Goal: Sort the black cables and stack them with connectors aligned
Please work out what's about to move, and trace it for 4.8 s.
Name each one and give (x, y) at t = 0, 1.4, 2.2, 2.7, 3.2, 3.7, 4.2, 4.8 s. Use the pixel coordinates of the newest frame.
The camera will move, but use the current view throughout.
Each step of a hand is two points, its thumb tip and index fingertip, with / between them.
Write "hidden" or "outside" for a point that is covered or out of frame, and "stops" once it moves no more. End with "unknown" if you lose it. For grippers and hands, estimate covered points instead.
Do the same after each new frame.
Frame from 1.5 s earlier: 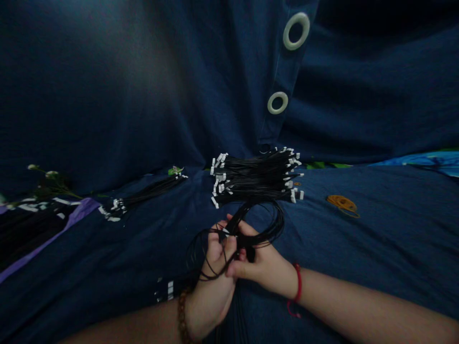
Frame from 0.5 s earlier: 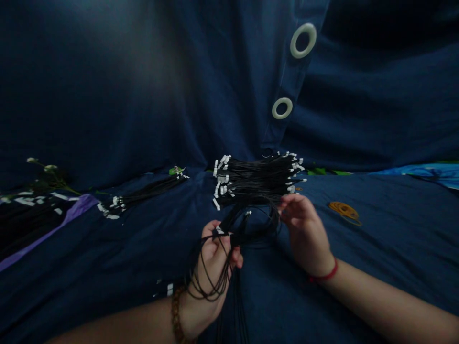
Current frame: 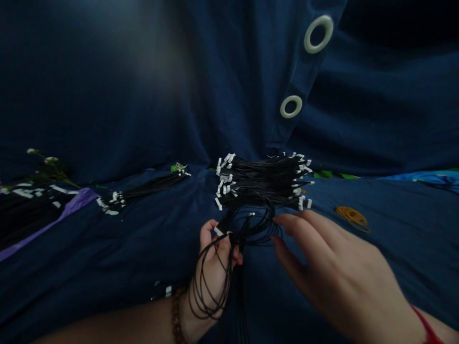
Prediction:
right hand: (280, 241)/(275, 225) (248, 301)/(244, 240) unknown

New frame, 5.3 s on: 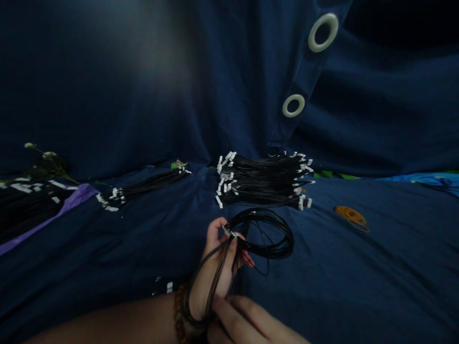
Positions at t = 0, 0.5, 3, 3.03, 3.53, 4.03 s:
black multi-wire cable with white connectors: (242, 245) (239, 241) (247, 252) (247, 252) (293, 289) (393, 238)
left hand: (240, 234)/(227, 222) (239, 234)/(225, 219) (244, 239)/(231, 231) (244, 239)/(231, 232) (260, 251)/(284, 253) (383, 107)/(357, 120)

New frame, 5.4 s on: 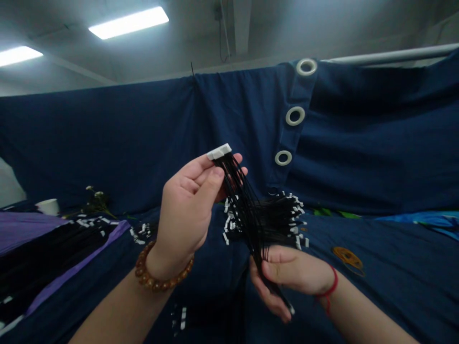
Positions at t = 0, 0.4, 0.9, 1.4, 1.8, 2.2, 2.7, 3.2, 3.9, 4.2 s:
black multi-wire cable with white connectors: (255, 234) (267, 291) (295, 291) (297, 299) (299, 305) (295, 296) (306, 274) (309, 261) (310, 263) (310, 271)
left hand: (224, 168)/(232, 153) (268, 230)/(275, 221) (269, 221)/(262, 250) (268, 226)/(260, 255) (268, 227)/(255, 257) (277, 234)/(268, 254) (312, 270)/(306, 248) (305, 251)/(326, 285) (312, 258)/(314, 256) (289, 240)/(289, 246)
right hand: (263, 264)/(264, 295) (265, 246)/(258, 268) (280, 239)/(282, 277) (281, 253)/(286, 294) (272, 269)/(296, 305) (277, 241)/(290, 265) (299, 209)/(290, 214) (312, 196)/(298, 192) (305, 226)/(280, 221) (290, 233)/(293, 235)

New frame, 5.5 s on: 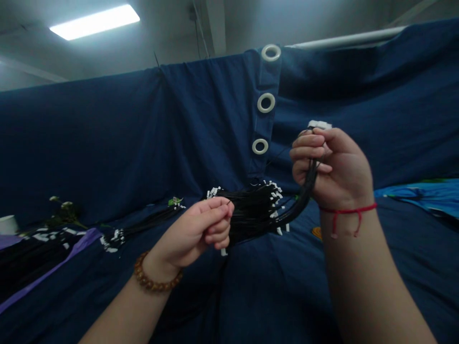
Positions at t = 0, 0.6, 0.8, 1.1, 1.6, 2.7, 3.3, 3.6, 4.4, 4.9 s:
black multi-wire cable with white connectors: (300, 201) (263, 231) (253, 235) (255, 237) (254, 208) (252, 201) (240, 204) (215, 170) (235, 181) (241, 191)
left hand: (231, 207)/(231, 217) (231, 210)/(228, 215) (232, 207)/(233, 208) (227, 214)/(221, 220) (252, 225)/(253, 210) unknown
right hand: (310, 136)/(319, 136) (228, 191)/(230, 193) (221, 200)/(221, 201) (227, 209)/(230, 209) (255, 143)/(249, 152) (246, 154)/(257, 182) (264, 152)/(271, 177) (255, 260)/(245, 245) (258, 266)/(247, 256) (259, 267)/(248, 258)

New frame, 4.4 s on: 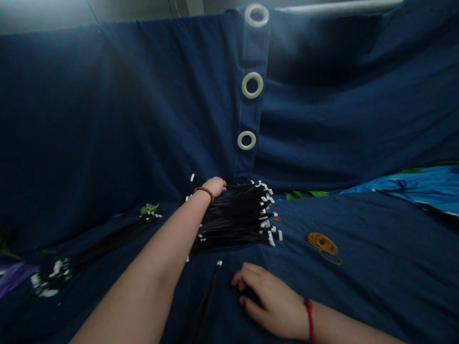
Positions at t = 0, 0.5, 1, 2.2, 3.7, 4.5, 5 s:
black multi-wire cable with white connectors: (219, 183) (226, 196) (219, 193) (212, 169) hidden hidden hidden
stack of black cables with white connectors: (231, 216) (231, 216) (231, 216) (231, 216) (230, 217) (231, 215) (230, 227)
left hand: (229, 192)/(226, 190) (233, 224)/(236, 194) (232, 198)/(226, 196) (221, 174)/(221, 169) (233, 224)/(230, 203) (223, 209)/(227, 195) (231, 260)/(241, 237)
right hand: (249, 302)/(234, 290) (250, 304)/(235, 292) (250, 307)/(235, 295) (248, 307)/(235, 296) (249, 308)/(235, 297) (249, 309)/(236, 298) (246, 281)/(241, 277)

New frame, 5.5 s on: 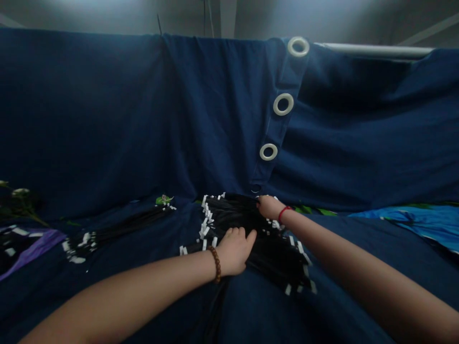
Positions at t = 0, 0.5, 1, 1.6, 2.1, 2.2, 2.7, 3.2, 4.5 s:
stack of black cables with white connectors: (247, 237) (247, 238) (243, 236) (243, 239) (243, 238) (243, 238) (246, 240) (260, 244) (268, 248)
left hand: (243, 262)/(255, 230) (244, 263)/(255, 232) (240, 278)/(241, 238) (235, 283)/(228, 248) (235, 282)/(231, 247) (235, 282)/(230, 252) (241, 289)/(240, 259) (282, 283)/(269, 255) (276, 239)/(267, 236)
right hand: (251, 203)/(253, 200) (249, 210)/(249, 200) (255, 289)/(251, 237) (252, 276)/(253, 249) (253, 274)/(250, 244) (255, 274)/(252, 251) (257, 279)/(258, 261) (284, 260)/(286, 257) (288, 232)/(288, 236)

